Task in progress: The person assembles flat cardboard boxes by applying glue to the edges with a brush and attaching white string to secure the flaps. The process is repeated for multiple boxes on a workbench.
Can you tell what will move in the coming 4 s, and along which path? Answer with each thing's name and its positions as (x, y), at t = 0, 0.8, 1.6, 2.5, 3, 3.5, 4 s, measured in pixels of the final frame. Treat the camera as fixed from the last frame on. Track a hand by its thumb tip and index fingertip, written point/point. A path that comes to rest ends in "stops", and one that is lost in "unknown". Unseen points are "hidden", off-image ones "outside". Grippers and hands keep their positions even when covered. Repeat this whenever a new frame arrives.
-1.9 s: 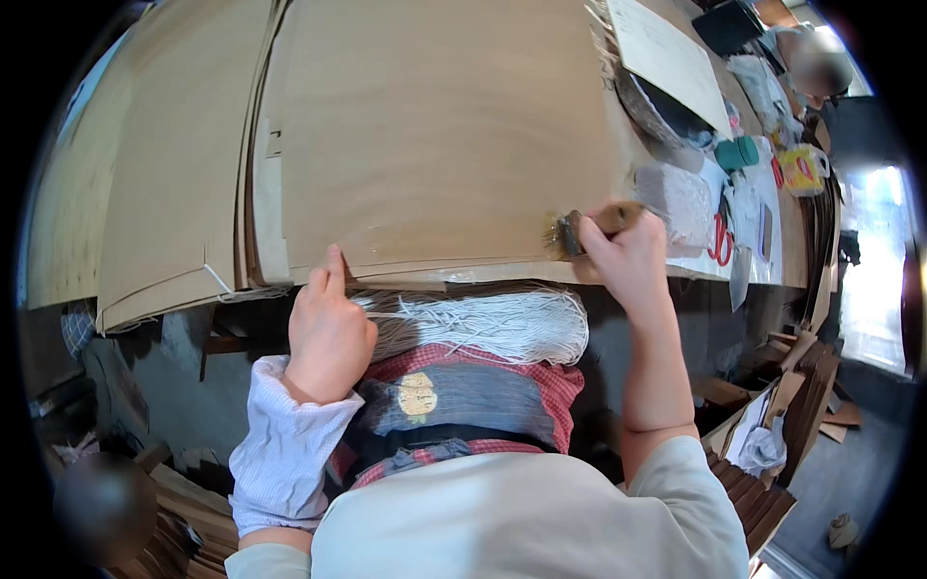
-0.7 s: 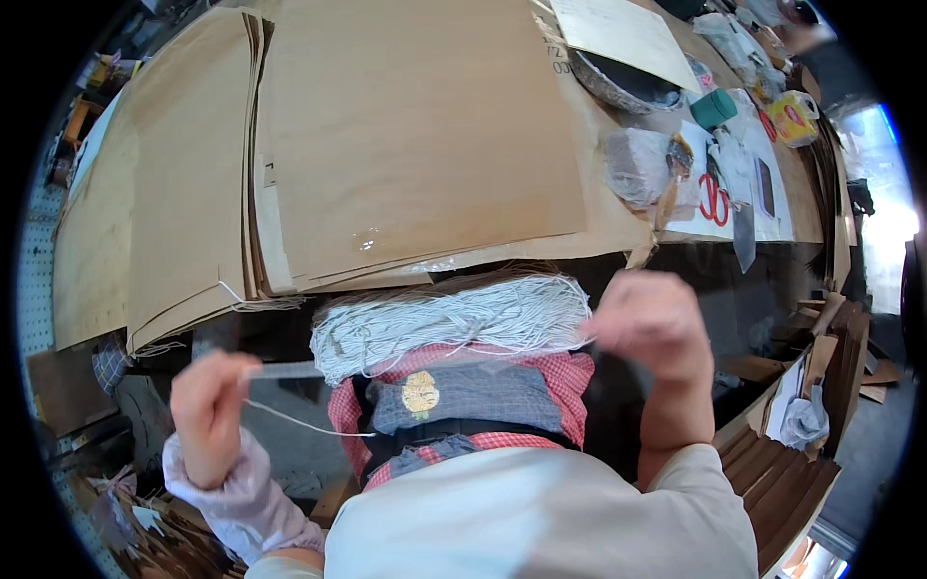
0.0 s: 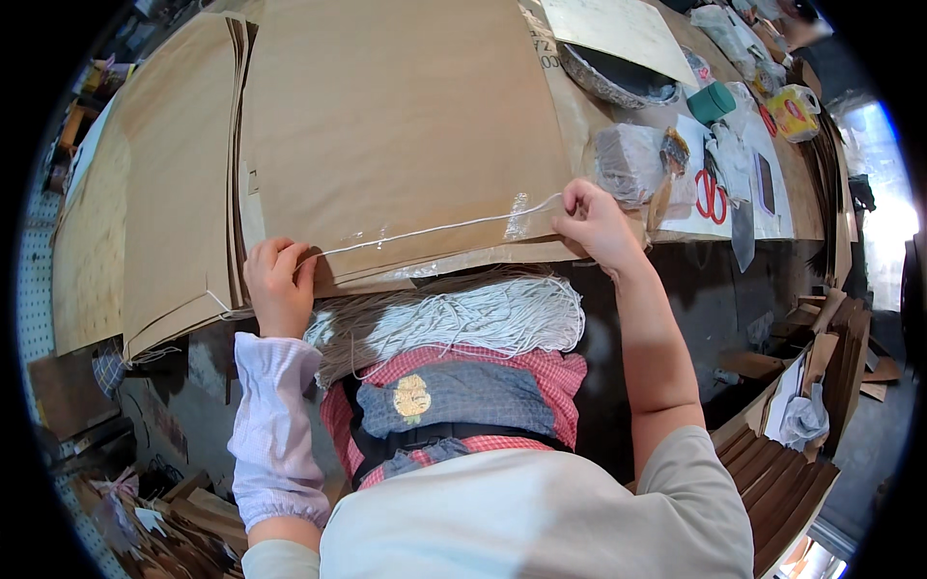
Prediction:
wooden-handled glue brush: (668, 177) (668, 177) (668, 177) (668, 177) (671, 178) (542, 234) (437, 204)
flat brown paper bag: (398, 130) (391, 130) (367, 81) (146, 192) (159, 173) stops
length of white string: (435, 229) (288, 268) hidden (222, 292) stops
left hand: (305, 257)/(301, 248) (322, 250)/(313, 250) (315, 255)/(287, 232) (131, 322)/(132, 330) (362, 363)/(356, 358) (361, 370)/(358, 368) (334, 315)/(331, 305)
right hand: (555, 218)/(573, 217) (533, 206)/(542, 198) (578, 205)/(588, 181) (256, 299)/(253, 276) (684, 212)/(667, 176) (541, 210)/(540, 207) (409, 199)/(425, 202)

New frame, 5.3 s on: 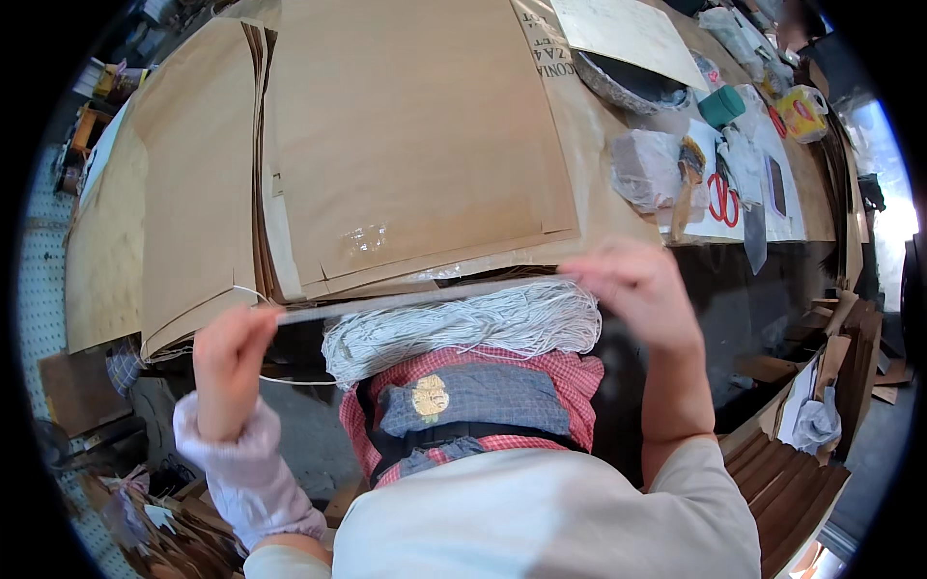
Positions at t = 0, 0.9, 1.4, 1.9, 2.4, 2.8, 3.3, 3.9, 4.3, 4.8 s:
wooden-handled glue brush: (687, 185) (687, 185) (687, 185) (687, 185) (687, 185) (687, 185) (687, 185) (687, 185) (685, 174) (694, 90)
flat brown paper bag: (413, 138) (412, 129) (403, 132) (409, 128) (407, 107) (390, 81) (223, 156) (204, 186) (196, 179) (196, 179)
length of white string: (420, 295) (451, 224) (521, 225) (594, 230) (539, 243) (492, 255) (423, 274) (297, 295) (235, 317) (235, 317)
left hand: (276, 326)/(277, 322) (332, 276)/(337, 253) (332, 245)/(322, 242) (380, 276)/(320, 231) (367, 262)/(313, 229) (335, 259)/(287, 236) (198, 348)/(211, 352) (155, 334)/(161, 343) (187, 289)/(171, 282) (373, 293)/(346, 226)
right hand: (576, 282)/(565, 275) (549, 213)/(569, 202) (527, 198)/(532, 191) (518, 228)/(548, 184) (550, 200)/(571, 183) (596, 190)/(610, 161) (431, 225)/(429, 218) (271, 305)/(269, 282) (688, 206)/(677, 175) (685, 81)/(691, 89)

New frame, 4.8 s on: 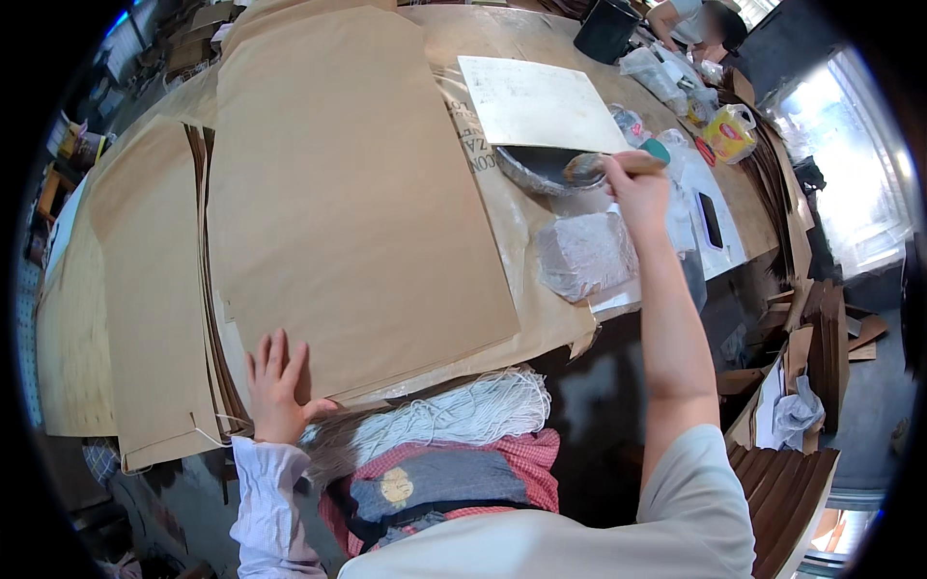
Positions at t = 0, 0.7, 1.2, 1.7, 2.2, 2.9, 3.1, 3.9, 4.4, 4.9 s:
wooden-handled glue brush: (614, 165) (616, 146) (341, 391) (359, 369) (492, 302) (606, 266) stops
flat brown paper bag: (355, 217) (355, 217) (355, 217) (355, 217) (355, 217) (355, 217) (355, 217) (355, 217) (346, 252) (345, 262)
length of white string: hidden hidden hidden (329, 432) (334, 431) (377, 512) (387, 414) (394, 351) (386, 353) (527, 338)
left hand: (333, 406)/(300, 347) (351, 459)/(350, 449) (311, 462)/(310, 460) (316, 435)/(310, 425) (305, 432)/(302, 430) (290, 529)/(286, 528) (262, 434)/(258, 436) (285, 382)/(278, 377) (316, 403)/(315, 377) (319, 373)/(307, 355)
right hand: (605, 157)/(612, 164) (618, 125)/(626, 148) (345, 396)/(329, 382) (353, 371)/(351, 362) (479, 296)/(484, 297) (463, 482)/(445, 475) (528, 369)/(519, 361) (504, 309)/(510, 304) (488, 325)/(483, 316) (447, 311)/(458, 276)

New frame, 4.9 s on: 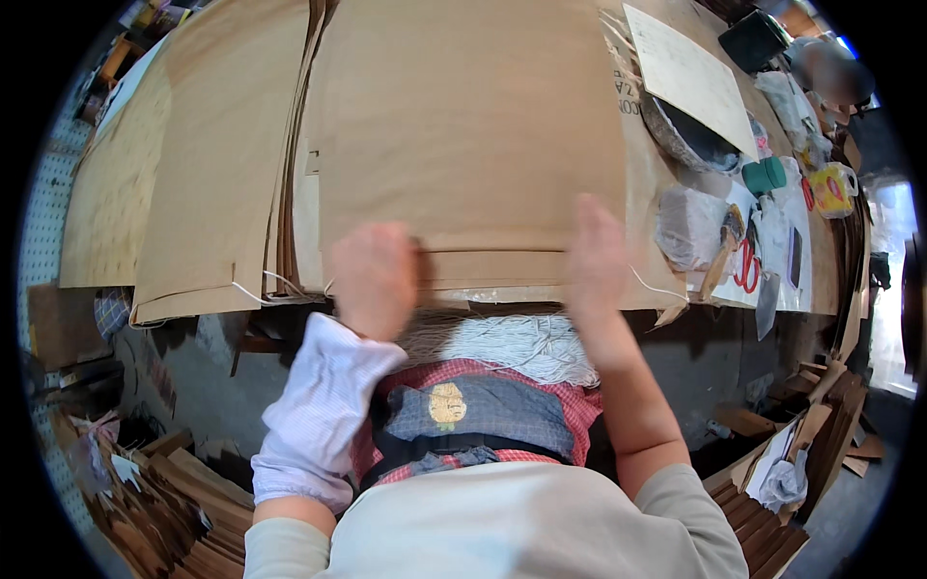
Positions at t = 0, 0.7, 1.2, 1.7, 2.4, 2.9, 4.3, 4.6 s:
wooden-handled glue brush: (723, 249) (723, 249) (723, 249) (723, 249) (728, 252) (502, 302) (689, 257) (705, 238)
flat brown paper bag: (471, 145) (469, 86) (223, 140) stops
length of white string: (649, 285) (470, 271) (336, 267) (257, 283) stops
left hand: (402, 252)/(396, 228) (348, 245)/(316, 227) (147, 293)/(152, 298) (126, 274)/(122, 277) (429, 362)/(436, 352) (370, 355)/(369, 347) (360, 325)/(358, 324) (369, 357)/(373, 370)
right hand: (560, 232)/(583, 201) (658, 260)/(661, 224) (376, 243)/(370, 219) (420, 391)/(405, 366) (725, 286)/(720, 254) (500, 278)/(507, 283) (677, 245)/(681, 242) (714, 256)/(707, 231)

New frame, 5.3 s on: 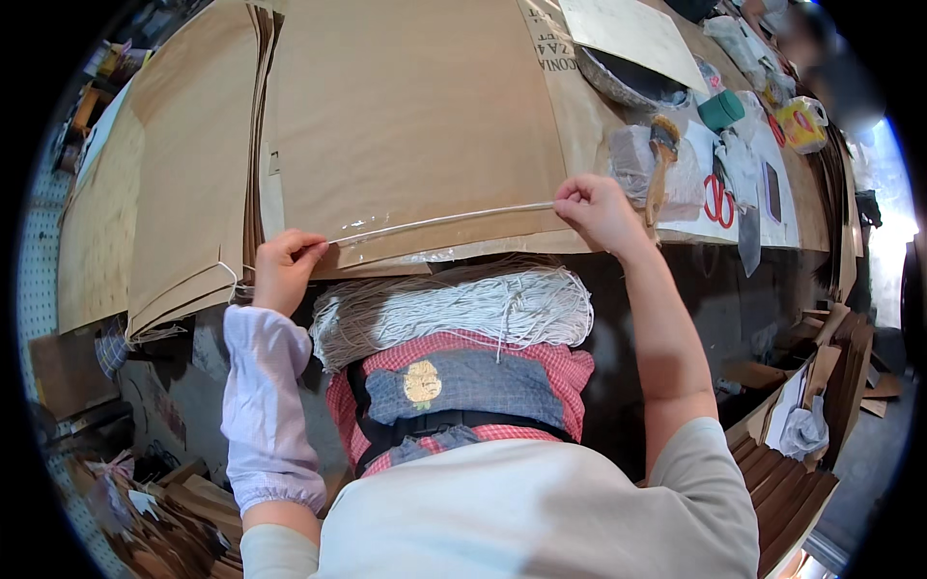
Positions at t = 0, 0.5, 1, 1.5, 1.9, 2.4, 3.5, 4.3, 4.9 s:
wooden-handled glue brush: (659, 166) (659, 166) (659, 166) (659, 166) (659, 166) (659, 166) (659, 166) (659, 166) (693, 87)
flat brown paper bag: (417, 123) (421, 124) (412, 122) (418, 122) (405, 83) (242, 134) (193, 152) stops
flat brown paper bag: hidden hidden hidden hidden hidden (441, 45) (406, 91) (410, 118) (410, 118)
length of white string: (442, 220) (445, 224) (524, 226) (604, 233) (526, 234) (392, 244) hidden (224, 279) (224, 279)
left hand: (320, 249)/(317, 243) (325, 263)/(324, 253) (336, 239)/(329, 235) (387, 265)/(328, 215) (337, 252)/(293, 222) (173, 312)/(184, 318) (298, 170)/(288, 157) (347, 280)/(327, 202) (376, 345)/(374, 336)
right hand: (561, 208)/(562, 206) (556, 223)/(571, 217) (535, 203)/(538, 196) (508, 228)/(543, 180) (583, 201)/(589, 177) (418, 206)/(413, 182) (541, 151)/(552, 133) (677, 218)/(683, 172) (681, 74)/(687, 91)

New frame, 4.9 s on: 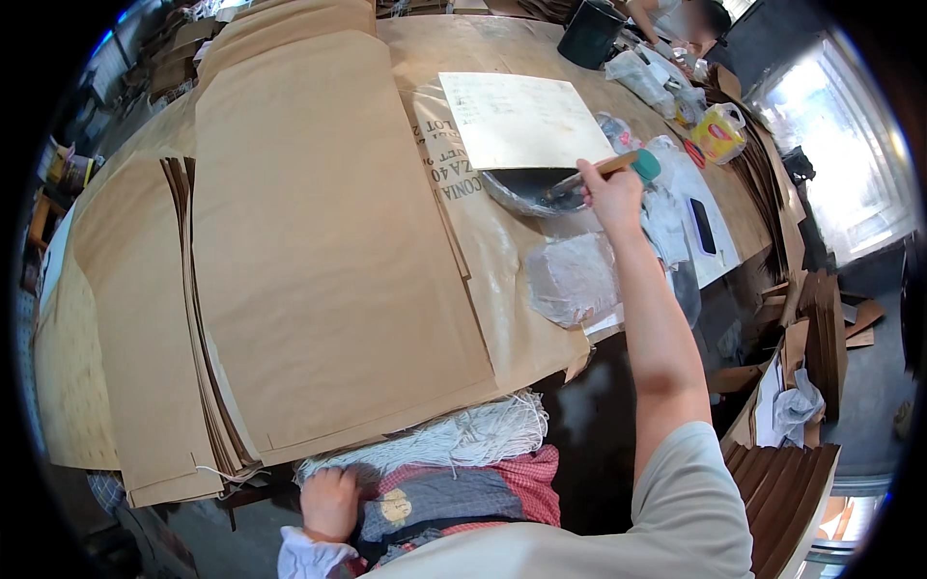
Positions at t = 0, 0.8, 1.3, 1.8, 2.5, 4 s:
wooden-handled glue brush: (594, 172) (360, 430) (310, 437) (463, 353) (580, 302) (580, 302)
flat brown paper bag: (326, 253) (326, 253) (326, 253) (326, 253) (326, 253) (326, 279)
length of white string: hidden hidden (337, 453) (331, 457) (383, 522) hidden
left hand: (358, 488)/(354, 482) (305, 491)/(301, 478) (305, 467)/(301, 462) (298, 470)/(296, 464) (330, 551)/(331, 547) (288, 424)/(281, 407)
right hand: (580, 160)/(589, 174) (366, 438)/(349, 422) (311, 439)/(302, 429) (453, 347)/(463, 342) (458, 470)/(436, 458) (453, 356)/(455, 347)

